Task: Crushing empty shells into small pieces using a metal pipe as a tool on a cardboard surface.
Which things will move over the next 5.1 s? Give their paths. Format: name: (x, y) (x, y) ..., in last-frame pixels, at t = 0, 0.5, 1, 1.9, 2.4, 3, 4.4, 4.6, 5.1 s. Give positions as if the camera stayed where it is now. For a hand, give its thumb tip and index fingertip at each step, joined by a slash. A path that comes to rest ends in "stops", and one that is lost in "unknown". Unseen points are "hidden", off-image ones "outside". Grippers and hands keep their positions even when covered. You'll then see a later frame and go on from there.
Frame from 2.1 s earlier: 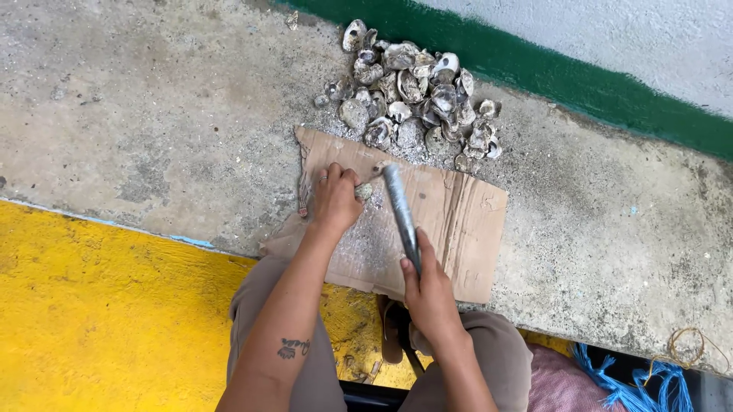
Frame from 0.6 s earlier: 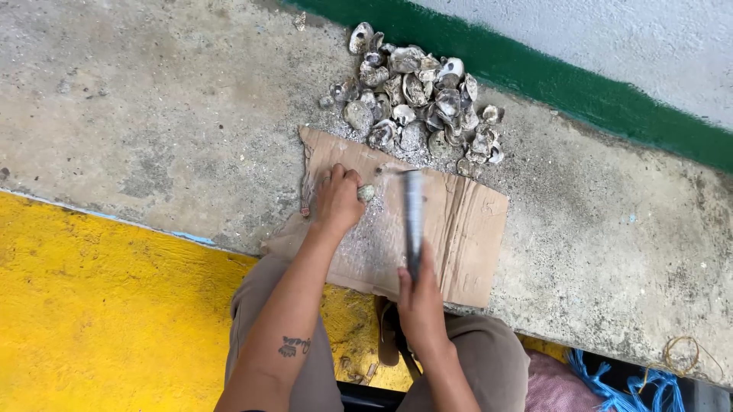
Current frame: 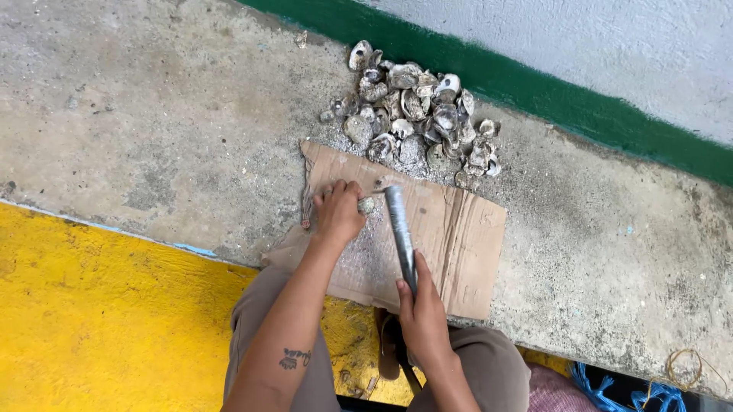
metal pipe with spike: (402, 240) (419, 238) (420, 239) (399, 240) (398, 237) (422, 234) (402, 238) (426, 231) (413, 236)
right hand: (401, 282)/(419, 253) (410, 281)/(434, 254) (409, 281)/(433, 253) (401, 279)/(416, 248) (403, 277)/(416, 245) (416, 277)/(438, 246) (404, 275)/(418, 245) (420, 271)/(440, 243) (409, 277)/(428, 248)

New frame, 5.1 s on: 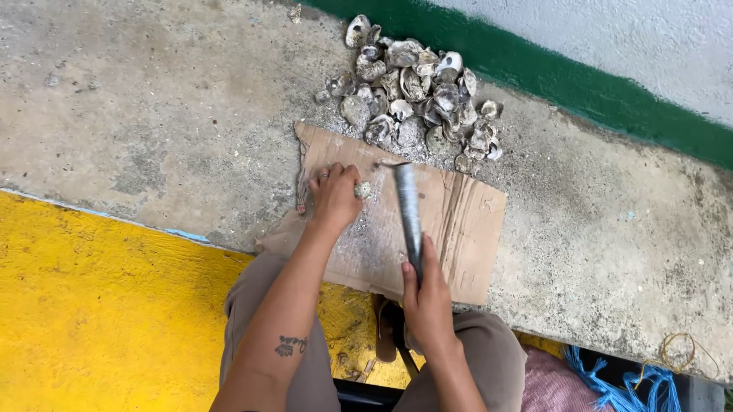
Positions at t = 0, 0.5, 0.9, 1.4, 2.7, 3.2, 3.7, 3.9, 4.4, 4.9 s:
metal pipe with spike: (411, 223) (393, 227) (391, 227) (391, 228) (396, 220) (405, 221) (394, 225) (395, 222) (396, 222) (390, 226)
right hand: (407, 265)/(426, 235) (397, 266)/(410, 235) (396, 267)/(410, 236) (398, 268)/(410, 236) (401, 263)/(415, 228) (404, 265)/(423, 232) (397, 267)/(411, 232) (400, 266)/(412, 231) (401, 266)/(416, 235) (396, 265)/(408, 234)

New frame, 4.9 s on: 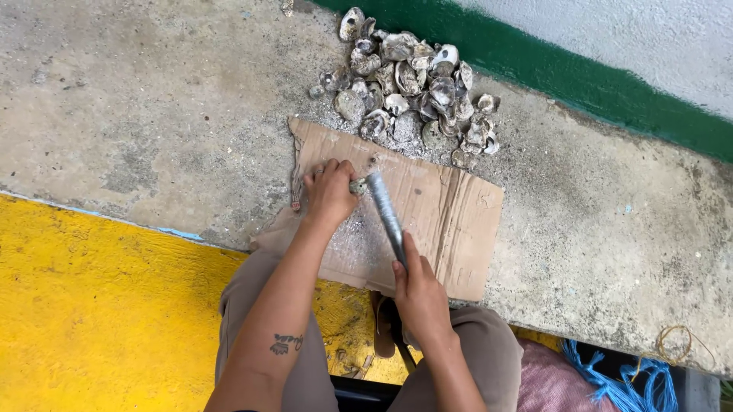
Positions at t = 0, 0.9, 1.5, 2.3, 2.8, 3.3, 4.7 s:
metal pipe with spike: (391, 224) (389, 226) (414, 224) (412, 238) (413, 225) (415, 224) (375, 233)
small greenish-gray oyster shell: (357, 187) (358, 186) (360, 201) hidden hidden hidden hidden
round oyster shell with white interior: (349, 104) (349, 104) (349, 104) (349, 104) (349, 104) hidden (338, 197)
left hand: (355, 198)/(353, 177) (353, 197)/(353, 177) (365, 217)/(367, 204) outside (303, 125)/(306, 106) (334, 98)/(346, 92) (328, 208)/(316, 182)
right hand: (396, 264)/(409, 232) (397, 266)/(409, 235) (410, 257)/(425, 235) (406, 270)/(424, 244) (408, 258)/(427, 234) (409, 255)/(428, 232) (378, 268)/(390, 246)

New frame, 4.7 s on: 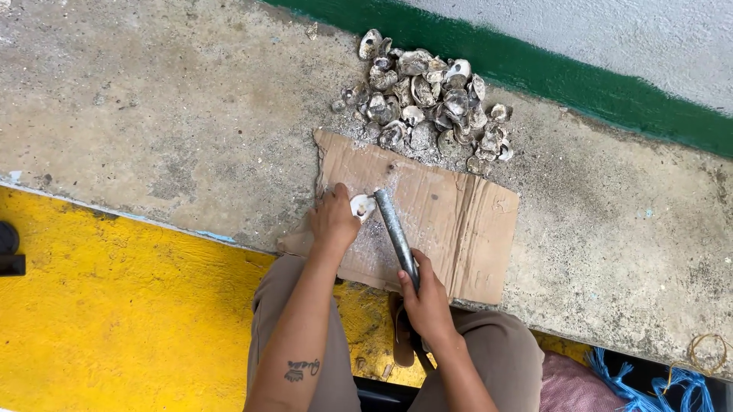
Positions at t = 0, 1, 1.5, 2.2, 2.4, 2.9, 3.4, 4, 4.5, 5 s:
metal pipe with spike: (399, 239) (403, 242) (407, 235) (401, 243) (414, 233) (412, 239) (401, 248) (410, 239) (411, 236) (417, 233)
left hand: (353, 218)/(342, 194) (356, 200)/(347, 192) (353, 198)/(348, 191) (354, 198)/(348, 191) (351, 198)/(348, 190) (356, 202)/(350, 195) stops
right hand: (402, 272)/(413, 252) (405, 275)/(418, 252) (409, 270)/(425, 245) (404, 273)/(417, 247) (412, 273)/(431, 245) (411, 275)/(429, 245) (402, 279)/(415, 247) (411, 274)/(427, 245) (410, 274)/(429, 245) (412, 271)/(433, 240)

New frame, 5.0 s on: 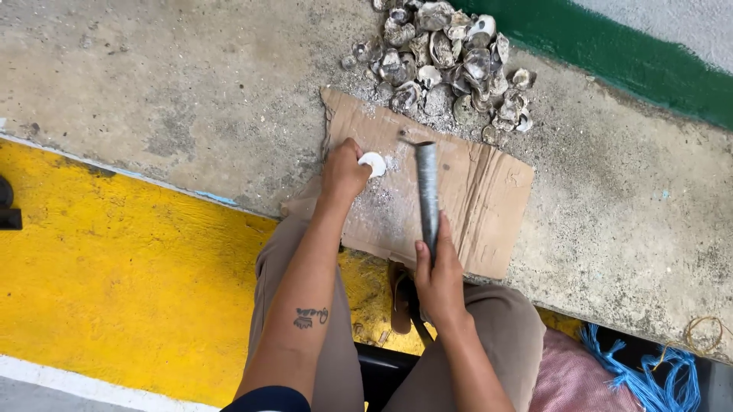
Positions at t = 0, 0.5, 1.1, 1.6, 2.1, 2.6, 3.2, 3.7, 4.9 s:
metal pipe with spike: (428, 204) (409, 215) (410, 208) (418, 207) (421, 205) (406, 212) (427, 209) (404, 214) (401, 212)
left hand: (366, 165)/(357, 157) (367, 168)/(357, 156) (365, 168)/(357, 157) (364, 169)/(355, 157) (364, 167)/(357, 156) (364, 170)/(358, 160) (360, 170)/(365, 161) (357, 183)/(362, 154) (353, 178)/(361, 156)
right hand: (420, 242)/(445, 211) (407, 248)/(423, 217) (411, 246)/(428, 216) (415, 244)/(435, 216) (416, 242)/(437, 216) (409, 247)/(423, 218) (422, 243)/(438, 220) (405, 247)/(419, 221) (404, 249)/(418, 220)

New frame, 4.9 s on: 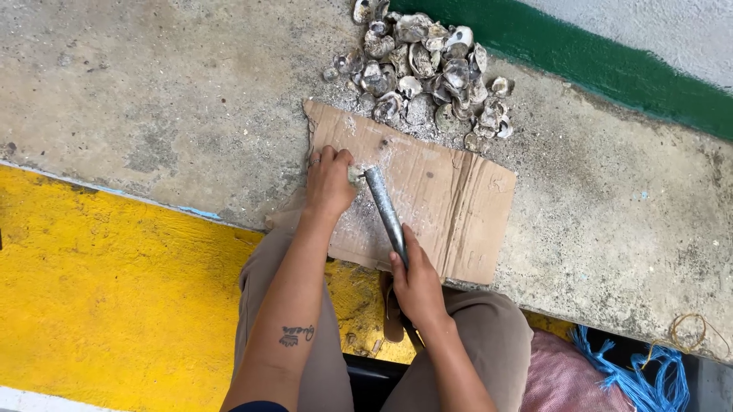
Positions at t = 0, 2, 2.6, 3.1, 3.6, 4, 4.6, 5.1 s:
metal pipe with spike: (389, 217) hidden hidden (610, 295) (482, 269) (472, 254) (447, 241) (446, 239)
round oyster shell with white interior: (356, 174) (356, 175) (354, 174) (358, 193) hidden hidden hidden hidden
left hand: (342, 185)/(349, 162) (349, 185)/(348, 164) (349, 184)/(348, 169) (360, 191)/(354, 177) outside (304, 68)/(286, 33) (427, 64)/(414, 50) (427, 65)/(427, 61)
right hand: (394, 254)/(407, 225) outside unknown

